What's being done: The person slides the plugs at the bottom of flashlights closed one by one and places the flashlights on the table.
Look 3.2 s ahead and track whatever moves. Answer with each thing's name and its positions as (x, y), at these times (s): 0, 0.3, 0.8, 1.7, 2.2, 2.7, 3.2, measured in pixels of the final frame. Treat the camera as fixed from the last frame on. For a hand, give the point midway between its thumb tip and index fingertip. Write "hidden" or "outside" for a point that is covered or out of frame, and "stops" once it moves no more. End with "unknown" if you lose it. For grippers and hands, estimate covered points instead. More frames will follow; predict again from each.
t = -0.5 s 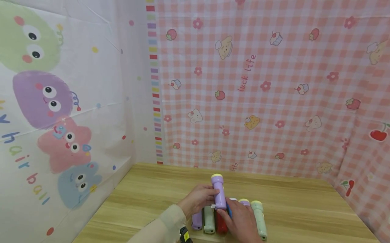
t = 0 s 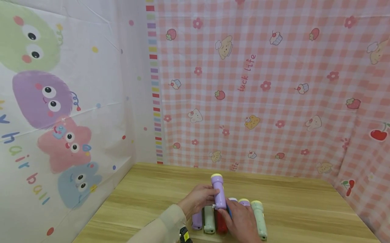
purple flashlight with yellow rim: (219, 192) (218, 191) (215, 189) (192, 186) (180, 200) (182, 208) hidden
left hand: (217, 188) (216, 188) (214, 185) (193, 182) (181, 195) (180, 203) unknown
right hand: (220, 199) (220, 200) (220, 199) (237, 211) (238, 211) unknown

